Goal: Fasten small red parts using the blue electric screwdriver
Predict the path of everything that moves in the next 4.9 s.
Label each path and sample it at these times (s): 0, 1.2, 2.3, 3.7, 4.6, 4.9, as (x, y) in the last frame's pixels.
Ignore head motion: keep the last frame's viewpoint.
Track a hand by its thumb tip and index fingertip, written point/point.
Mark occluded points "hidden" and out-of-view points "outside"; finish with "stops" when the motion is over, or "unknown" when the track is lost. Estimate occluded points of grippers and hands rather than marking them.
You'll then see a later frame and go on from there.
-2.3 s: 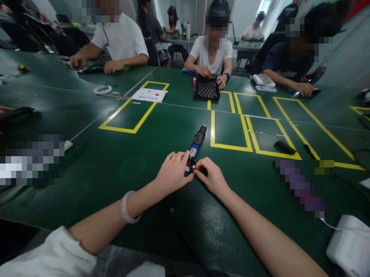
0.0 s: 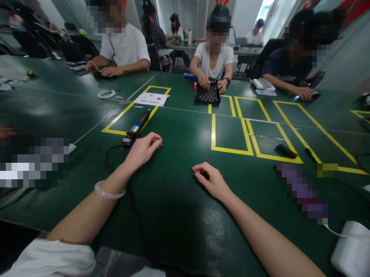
blue and black electric screwdriver: (138, 126) (138, 126) (192, 148) (187, 144) (146, 125) (148, 125)
small red part: hidden (193, 171) (195, 168) (180, 161) hidden hidden
left hand: (161, 142)/(161, 141) (144, 139)/(134, 126) (189, 171)/(187, 154) (182, 162)/(181, 145) (146, 140)/(140, 136) (154, 137)/(151, 136)

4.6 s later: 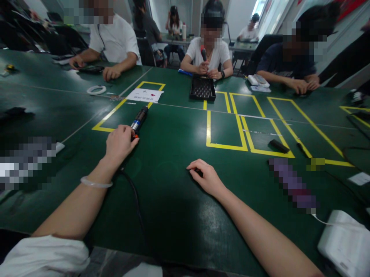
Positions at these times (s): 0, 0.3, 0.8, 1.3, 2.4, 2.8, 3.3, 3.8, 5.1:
blue and black electric screwdriver: (138, 122) (139, 122) (135, 124) (135, 124) (150, 129) (179, 145) (186, 149) (185, 147) (139, 124)
left hand: (139, 138)/(132, 133) (146, 135)/(144, 133) (190, 166)/(191, 164) (188, 169)/(187, 166) (154, 149)/(148, 135) (177, 169)/(178, 151) (183, 175)/(186, 155) (182, 169)/(183, 150) (140, 136)/(137, 135)

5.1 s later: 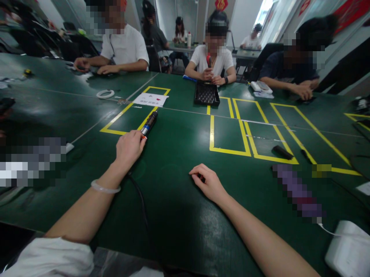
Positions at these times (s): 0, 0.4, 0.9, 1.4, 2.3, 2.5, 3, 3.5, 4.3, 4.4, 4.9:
blue and black electric screwdriver: (146, 128) (147, 128) (147, 128) (147, 128) (149, 128) (148, 128) (156, 133) (181, 146) (196, 153) (196, 153) (193, 151)
left hand: (147, 139)/(143, 139) (190, 169)/(194, 163) (191, 173)/(190, 172) (190, 176)/(191, 172) (148, 144)/(142, 131) (148, 146)/(142, 135) (158, 151)/(151, 138) (178, 168)/(177, 151) (190, 177)/(191, 158) (192, 176)/(192, 158) (188, 170)/(188, 152)

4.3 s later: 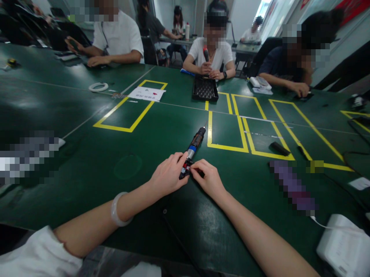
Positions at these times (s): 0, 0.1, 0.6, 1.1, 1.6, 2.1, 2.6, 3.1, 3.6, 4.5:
blue and black electric screwdriver: (193, 149) (193, 149) (189, 147) (158, 130) (144, 123) (145, 123) (145, 123) (145, 123) (144, 123) (189, 148)
small red part: (188, 168) (188, 168) (182, 165) (181, 163) (178, 160) (176, 158) (189, 169) stops
left hand: (187, 174)/(188, 154) (189, 172)/(188, 154) (184, 166)/(185, 148) (157, 145)/(153, 131) (145, 139)/(139, 131) (178, 150)/(181, 151) (192, 165)/(193, 161) (190, 167)/(190, 166) (143, 142)/(138, 128) (184, 173)/(185, 155)

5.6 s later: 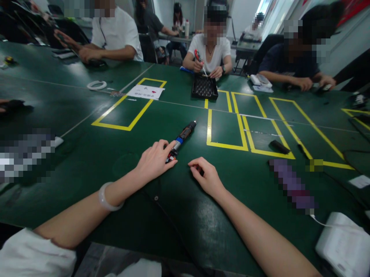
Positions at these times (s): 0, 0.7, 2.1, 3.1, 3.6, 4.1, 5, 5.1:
blue and black electric screwdriver: (180, 141) (139, 118) (137, 120) (138, 120) (166, 133) (187, 147) (188, 146) (185, 143)
small red part: (172, 158) hidden (190, 165) (186, 167) (186, 166) (188, 166) (181, 164) (177, 161)
left hand: (175, 160)/(176, 143) (139, 132)/(131, 122) (189, 168)/(189, 165) (138, 138)/(134, 125) (167, 155)/(162, 138) (183, 173)/(185, 153) (184, 164)/(184, 146) (181, 162)/(180, 144)

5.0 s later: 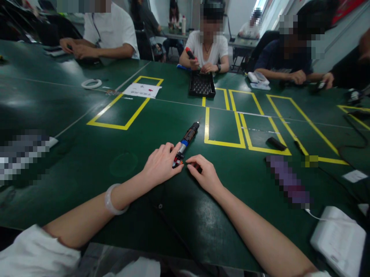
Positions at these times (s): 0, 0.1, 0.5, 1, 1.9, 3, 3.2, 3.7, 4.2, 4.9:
blue and black electric screwdriver: (184, 144) (181, 142) (156, 127) (142, 120) (141, 121) (141, 119) (141, 119) (173, 139) (182, 144) (167, 134)
small red part: (179, 162) (175, 159) hidden hidden (187, 163) (187, 162) (186, 161) (186, 162) (183, 164) (164, 151)
left hand: (182, 163)/(181, 145) (178, 160)/(177, 142) (156, 143)/(151, 127) (144, 135)/(138, 126) (188, 160)/(193, 154) (144, 139)/(139, 122) (143, 138)/(139, 125) (173, 163)/(175, 143) (182, 170)/(185, 148) (167, 153)/(166, 136)

